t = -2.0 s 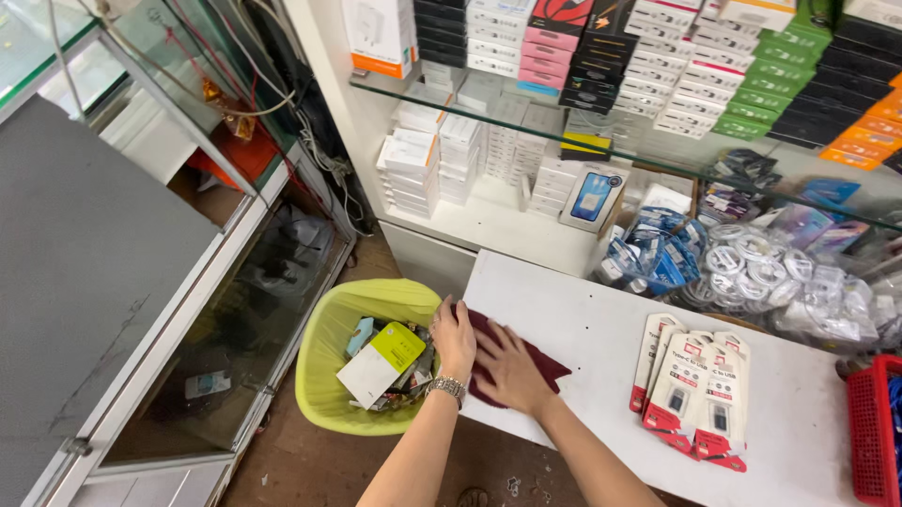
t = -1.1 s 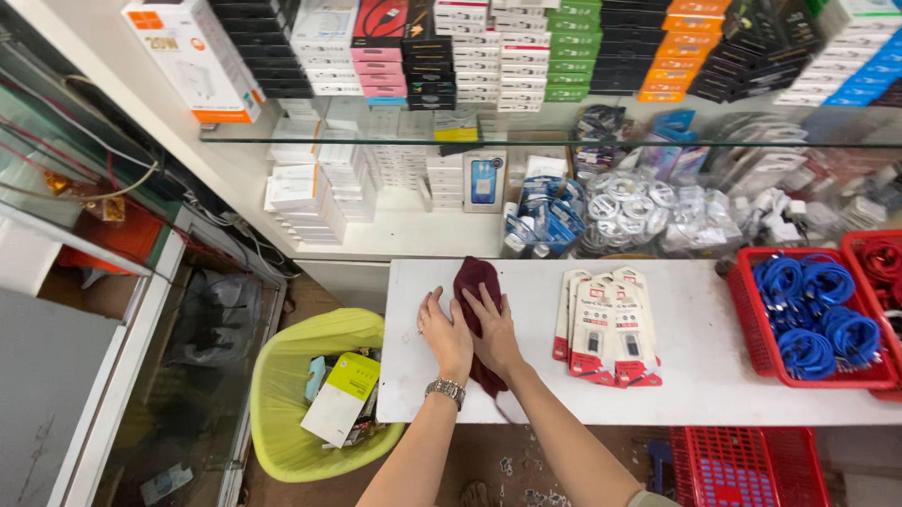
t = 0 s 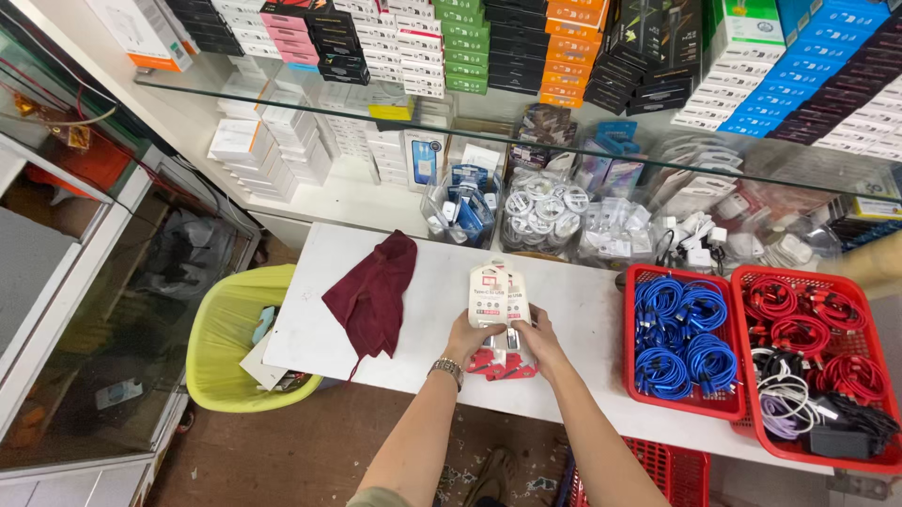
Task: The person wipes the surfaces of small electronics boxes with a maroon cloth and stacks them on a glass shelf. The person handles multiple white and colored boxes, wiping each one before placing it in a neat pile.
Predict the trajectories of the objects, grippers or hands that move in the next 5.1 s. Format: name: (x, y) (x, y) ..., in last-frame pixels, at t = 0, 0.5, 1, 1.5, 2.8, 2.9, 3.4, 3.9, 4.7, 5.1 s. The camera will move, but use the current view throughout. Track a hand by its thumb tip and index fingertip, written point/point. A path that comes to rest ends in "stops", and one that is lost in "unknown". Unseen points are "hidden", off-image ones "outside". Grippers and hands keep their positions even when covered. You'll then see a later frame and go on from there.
bunch of red and white USB adapter packs: (500, 318) (520, 299) (534, 306) (545, 314) (610, 314) (603, 317) stops
left hand: (504, 327)/(494, 312) (523, 321)/(515, 296) (533, 346)/(523, 300) (556, 333)/(543, 305) (556, 288)/(545, 284) (538, 284)/(536, 280) (386, 236)/(391, 230) (304, 197)/(313, 191) (181, 97)/(169, 89) (155, 59)/(141, 50)
right hand: (515, 320)/(527, 310) (522, 317)/(532, 286) (532, 337)/(555, 298) (554, 321)/(578, 295) (579, 303)/(584, 289) (550, 292)/(553, 277) (403, 242)/(411, 224) (316, 190)/(331, 171) (225, 102)/(238, 90) (187, 63)/(214, 41)

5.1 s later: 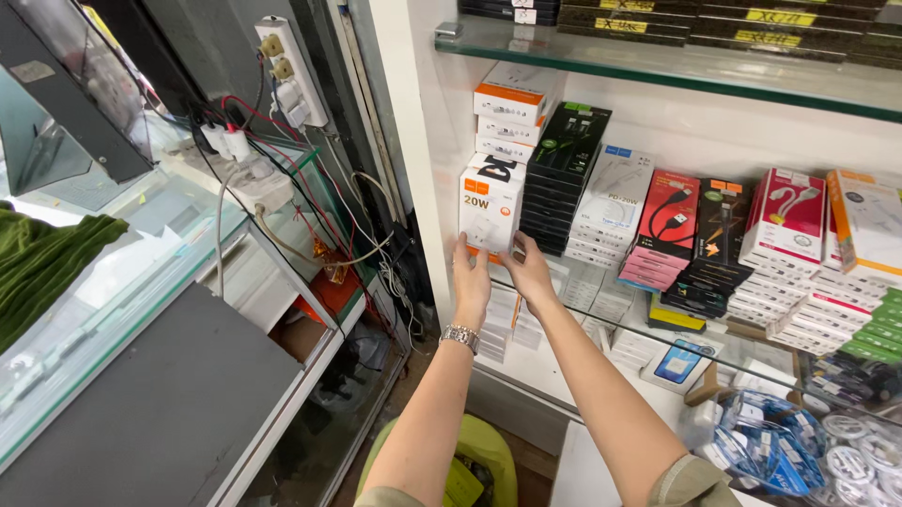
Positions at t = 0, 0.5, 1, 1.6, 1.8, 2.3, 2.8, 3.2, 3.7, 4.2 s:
white and orange 20W charger box: (486, 217) (486, 231) (585, 362) (624, 499) outside outside outside stops
left hand: (483, 250)/(462, 235) (471, 242)/(446, 226) (564, 372)/(555, 342) (599, 490)/(579, 474) outside/(608, 492) outside/(632, 488) outside outside outside (758, 501)/(764, 488)
right hand: (499, 253)/(519, 233) (502, 263)/(516, 246) (613, 381)/(608, 366) outside outside outside outside outside outside outside/(783, 497)

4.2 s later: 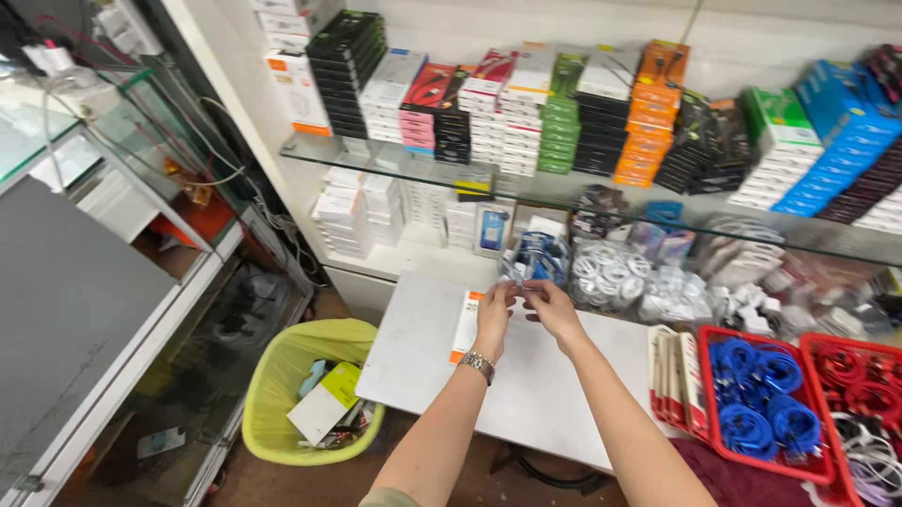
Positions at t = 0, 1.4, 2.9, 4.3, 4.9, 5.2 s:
white and orange 20W charger box: (297, 93) (297, 93) (273, 107) (475, 317) (460, 299) (460, 299)
left hand: (502, 288)/(514, 283) (323, 141)/(307, 134) (285, 126)/(252, 101) (460, 331)/(455, 325) (443, 293)/(437, 286) (398, 217)/(389, 209)
right hand: (529, 292)/(525, 286) (347, 147)/(352, 139) (302, 127)/(311, 107) (493, 337)/(497, 339) (461, 282)/(474, 268) (411, 217)/(419, 208)

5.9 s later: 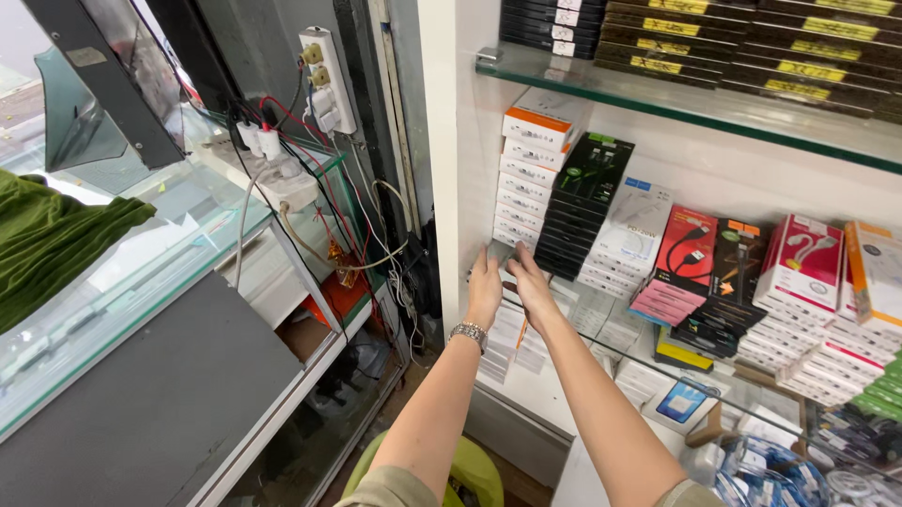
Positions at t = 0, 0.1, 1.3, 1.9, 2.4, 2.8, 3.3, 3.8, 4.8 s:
stack of white and orange 20W charger boxes: (537, 144) (537, 144) (537, 144) (546, 146) (542, 151) (543, 155) (542, 166) (531, 168) (528, 198)
left hand: (492, 258)/(483, 246) (487, 248)/(482, 238) (520, 179)/(506, 153) (520, 166)/(522, 166) (518, 165)/(503, 146) (510, 156)/(498, 176) (518, 170)/(491, 181) (472, 179)/(496, 183) (475, 227)/(494, 229)
right hand: (511, 261)/(519, 243) (508, 250)/(526, 239) (566, 186)/(584, 166) (558, 188)/(560, 178) (553, 187)/(572, 169) (579, 183)/(561, 196) (574, 175)/(560, 191) (563, 169)/(553, 180) (565, 225)/(541, 222)

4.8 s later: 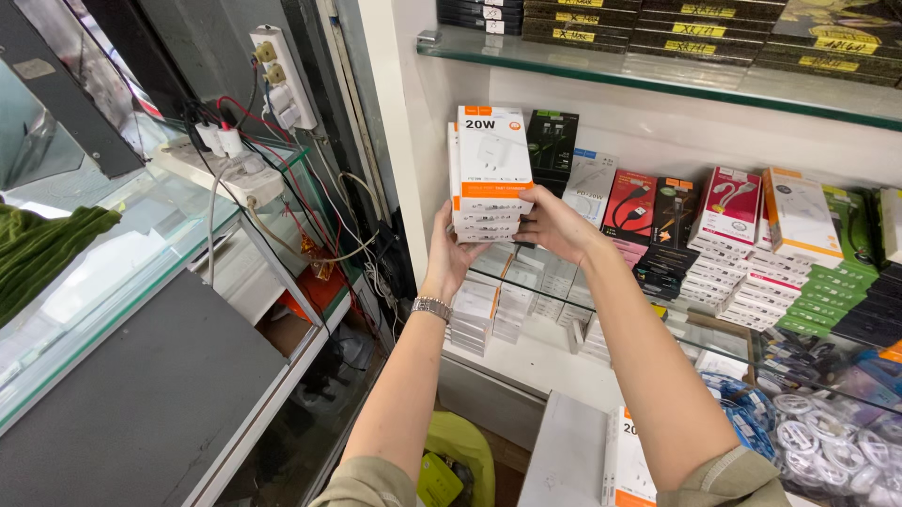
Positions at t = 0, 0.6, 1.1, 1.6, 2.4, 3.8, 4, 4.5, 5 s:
stack of white and orange 20W charger boxes: (490, 172) (568, 335) (652, 444) (674, 440) stops
stack of white and orange 20W charger boxes: (494, 192) (494, 192) (494, 192) (494, 192) (494, 192) (476, 150) (476, 148) (471, 152) (464, 230)
left hand: (444, 202)/(464, 205) (537, 347)/(514, 334) (617, 427)/(610, 425) (552, 340)/(555, 341) (462, 224)/(457, 216) (466, 193)/(476, 195) (464, 168)/(482, 173) (468, 169)/(473, 185) (454, 257)/(446, 265)
right hand: (524, 192)/(505, 193) (606, 344)/(581, 342) (679, 462)/(669, 445) (648, 353)/(676, 328) (475, 242)/(479, 228) (481, 205)/(492, 170) (484, 192)/(505, 155) (492, 190)/(488, 162) (483, 239)/(490, 245)

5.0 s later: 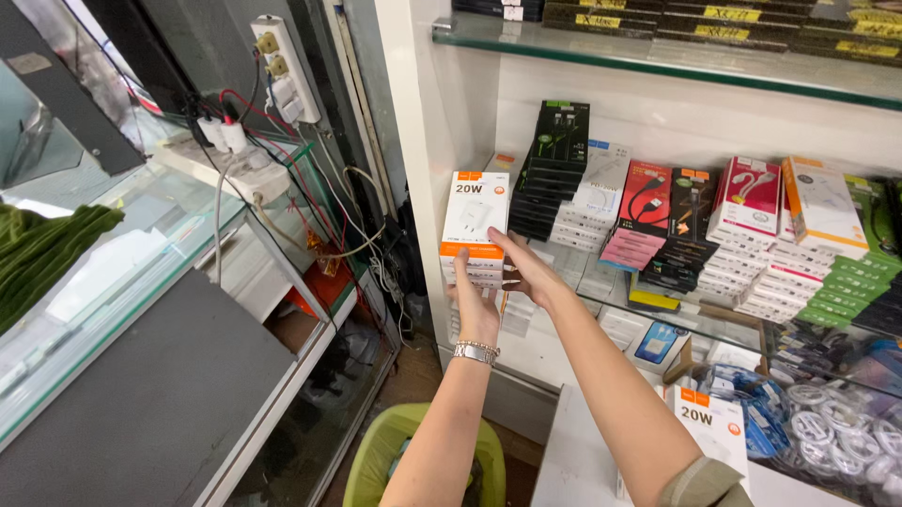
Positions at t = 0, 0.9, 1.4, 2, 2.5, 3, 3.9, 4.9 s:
stack of white and orange 20W charger boxes: (475, 225) (578, 413) (587, 446) stops
white and orange 20W charger box: hidden (484, 186) (484, 186) (484, 186) (489, 178) (490, 179) (474, 236) (608, 420)
left hand: (465, 253)/(455, 260) (582, 425)/(546, 404) (580, 385)/(550, 365) (469, 230)/(464, 223) (472, 195)/(479, 203) (486, 187)/(487, 193) (465, 257)/(464, 258) (592, 399)/(561, 384)
right hand: (494, 233)/(499, 237) (645, 402)/(652, 375) (617, 385)/(612, 368) (505, 256)/(508, 241) (518, 241)/(512, 234) (525, 242)/(513, 239) (500, 244)/(496, 247) (683, 386)/(696, 371)

